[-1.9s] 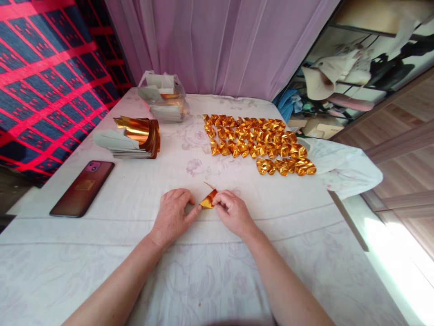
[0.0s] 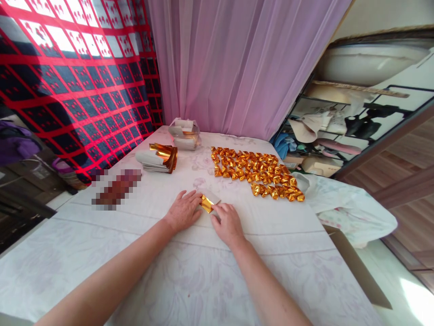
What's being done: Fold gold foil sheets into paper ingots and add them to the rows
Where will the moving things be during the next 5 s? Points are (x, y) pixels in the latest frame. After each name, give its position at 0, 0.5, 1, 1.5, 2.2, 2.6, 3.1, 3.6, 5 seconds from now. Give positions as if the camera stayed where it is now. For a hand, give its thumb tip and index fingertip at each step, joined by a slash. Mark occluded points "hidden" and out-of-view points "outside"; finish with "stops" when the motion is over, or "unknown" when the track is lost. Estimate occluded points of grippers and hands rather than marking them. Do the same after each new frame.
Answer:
left hand: (199, 210)/(203, 204) (204, 209)/(204, 203) (205, 205)/(204, 202) stops
right hand: (214, 214)/(209, 207) (211, 215)/(211, 210) (212, 210)/(209, 207) (211, 208)/(211, 212) (213, 207)/(216, 212) (214, 207)/(217, 212) (214, 207)/(216, 212) (215, 206)/(217, 212) (215, 207)/(212, 210)

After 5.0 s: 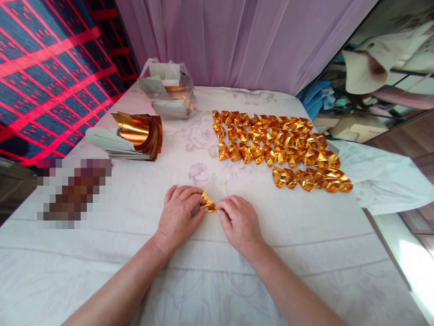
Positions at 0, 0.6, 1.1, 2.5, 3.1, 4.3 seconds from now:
right hand: (220, 208)/(216, 211) (220, 213)/(210, 205) (220, 213)/(209, 206) (229, 222)/(220, 208) (219, 218)/(215, 202) (221, 216)/(217, 207)

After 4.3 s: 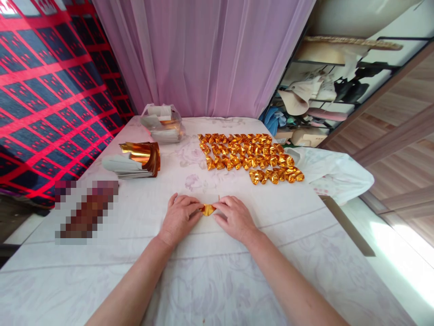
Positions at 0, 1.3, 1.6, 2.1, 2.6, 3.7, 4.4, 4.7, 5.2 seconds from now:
left hand: (199, 212)/(204, 208) (200, 209)/(199, 211) (200, 207)/(198, 210) (199, 207)/(197, 211) (201, 207)/(196, 213) (200, 208)/(205, 205) (200, 208)/(206, 202) stops
right hand: (216, 214)/(211, 207) (216, 208)/(215, 210) (217, 206)/(217, 210) (216, 207)/(219, 212) (216, 207)/(219, 211) (212, 209)/(215, 208) (216, 209)/(209, 203) (219, 211)/(209, 205) (235, 216)/(223, 213)

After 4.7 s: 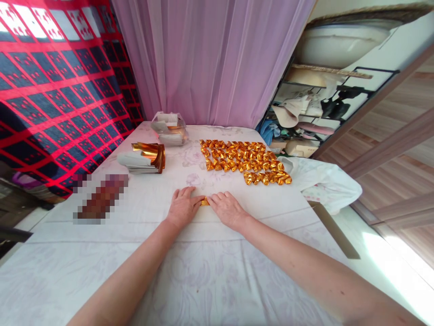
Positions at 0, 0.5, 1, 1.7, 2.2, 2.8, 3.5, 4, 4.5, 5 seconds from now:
gold foil sheet: (204, 201) (208, 201) (204, 201) (203, 202) (205, 205) (205, 210) stops
left hand: (200, 201)/(204, 197) (200, 200)/(205, 197) (198, 200)/(204, 197) (194, 204)/(194, 202) (193, 206)/(195, 207) (193, 203)/(195, 204) (200, 217)/(197, 208) (202, 211)/(202, 212) (201, 215)/(201, 214) (202, 216)/(201, 216)
right hand: (216, 205)/(208, 200) (229, 210)/(220, 207) (213, 211)/(204, 206) (214, 213)/(204, 206) (220, 209)/(210, 202) (221, 207)/(212, 200) (212, 214)/(203, 212) (213, 216)/(208, 217) (213, 213)/(209, 215) (209, 211)/(208, 213)

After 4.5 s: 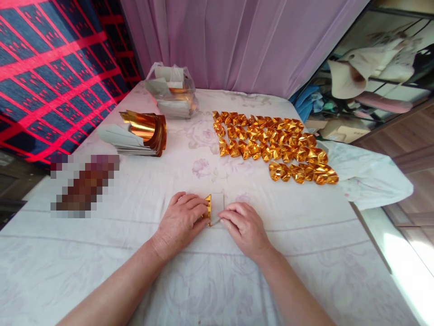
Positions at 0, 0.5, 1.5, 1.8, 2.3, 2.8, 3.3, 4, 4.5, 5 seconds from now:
right hand: (223, 217)/(219, 218) (218, 212)/(217, 214) (217, 211)/(217, 214) (217, 211)/(217, 215) (217, 211)/(217, 215) (217, 212)/(217, 214) (217, 211)/(217, 214) (217, 213)/(217, 212) (222, 208)/(217, 212) (217, 216)/(216, 211)

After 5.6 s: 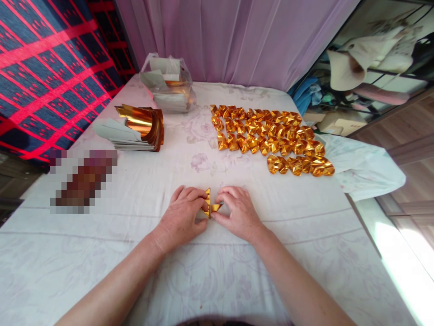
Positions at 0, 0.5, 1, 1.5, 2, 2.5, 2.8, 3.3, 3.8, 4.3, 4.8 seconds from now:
gold foil sheet: (211, 205) (212, 204) (211, 202) (211, 202) (211, 199) (210, 198) (210, 198) (211, 197) stops
left hand: (200, 218)/(207, 214) (206, 219)/(208, 213) (212, 210)/(208, 212) (210, 210)/(208, 209) (201, 207)/(204, 206) (199, 203)/(205, 203) (199, 203)/(204, 205) (198, 207)/(209, 205) (208, 210)/(207, 206) (206, 206)/(206, 205) (205, 202)/(207, 201)
right hand: (213, 212)/(216, 205) (228, 201)/(218, 203) (221, 205)/(219, 202) (229, 199)/(220, 199) (233, 196)/(220, 190) (230, 202)/(216, 196) (227, 200)/(215, 191) (231, 200)/(217, 191) (228, 204)/(216, 195) (224, 204)/(215, 198) (222, 203)/(215, 199)

